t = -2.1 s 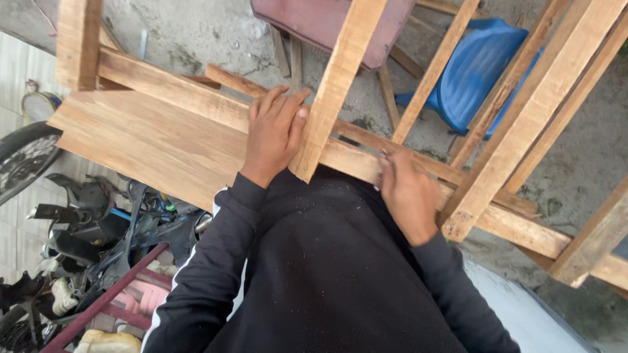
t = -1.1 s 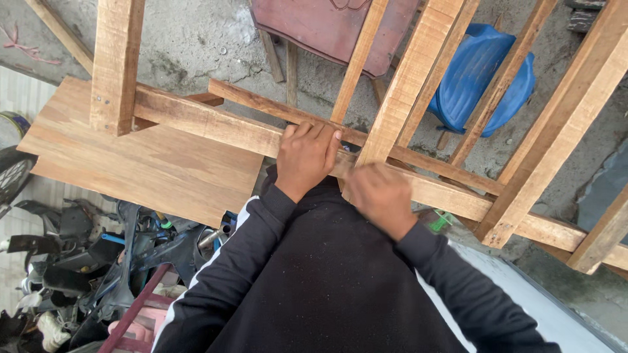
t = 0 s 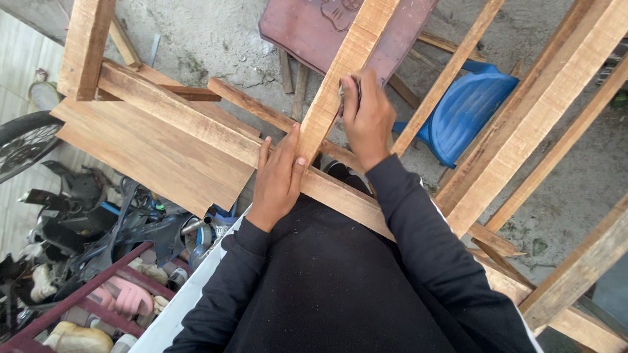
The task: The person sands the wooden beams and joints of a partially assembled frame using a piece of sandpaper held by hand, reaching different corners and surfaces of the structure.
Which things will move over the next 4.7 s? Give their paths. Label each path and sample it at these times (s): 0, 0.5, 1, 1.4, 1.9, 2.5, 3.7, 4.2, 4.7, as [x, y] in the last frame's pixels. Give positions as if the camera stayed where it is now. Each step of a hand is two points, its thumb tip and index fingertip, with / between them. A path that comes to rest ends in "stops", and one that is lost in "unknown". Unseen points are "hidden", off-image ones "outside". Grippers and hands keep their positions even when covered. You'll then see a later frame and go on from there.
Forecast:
small folded reddish-brown sandpaper: [348, 90] [331, 124] [338, 108] [342, 102] [311, 159] [345, 193] [387, 215] [351, 216] [363, 219]
left hand: [301, 157]/[295, 127] [310, 148]/[305, 112] [307, 143]/[305, 109] [306, 146]/[302, 111] [283, 129]/[270, 143] [286, 139]/[290, 121] [317, 169]/[324, 135] [319, 171]/[336, 171] [313, 170]/[333, 164]
right hand: [342, 87]/[344, 92] [344, 111]/[337, 117] [352, 94]/[343, 105] [356, 89]/[348, 99] [310, 154]/[317, 155] [336, 179]/[344, 178] [370, 221]/[377, 217] [352, 225]/[353, 223] [344, 219]/[349, 218]

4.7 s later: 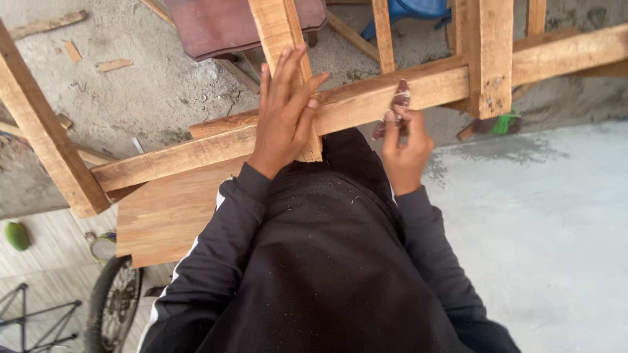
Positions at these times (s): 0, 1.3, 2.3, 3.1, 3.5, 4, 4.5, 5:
small folded reddish-brown sandpaper: [397, 104] [252, 125] [177, 136] [151, 149] [212, 130] [136, 148] [153, 136] [128, 144]
left hand: [313, 97]/[327, 76] [225, 126]/[225, 126] [71, 145]/[74, 141] [68, 141]/[75, 132] [72, 142]/[80, 133] [41, 131]/[46, 117] [40, 105]/[45, 108] [32, 105]/[30, 104]
right hand: [381, 119]/[384, 116] [258, 135]/[247, 123] [173, 139]/[177, 136] [149, 151]/[159, 150] [210, 134]/[216, 130] [135, 151]/[135, 147] [151, 143]/[153, 139] [154, 146]/[150, 141]

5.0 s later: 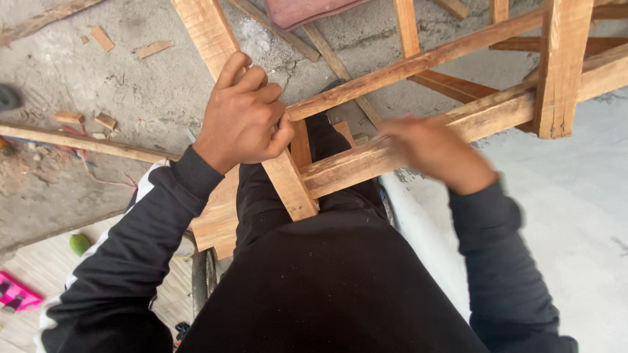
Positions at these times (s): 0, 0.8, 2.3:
small folded reddish-brown sandpaper: [368, 146] [321, 166] [241, 18]
left hand: [286, 118]/[269, 118] [295, 120]/[278, 118] outside
right hand: [391, 145]/[383, 140] [325, 174]/[321, 175] [241, 1]/[229, 18]

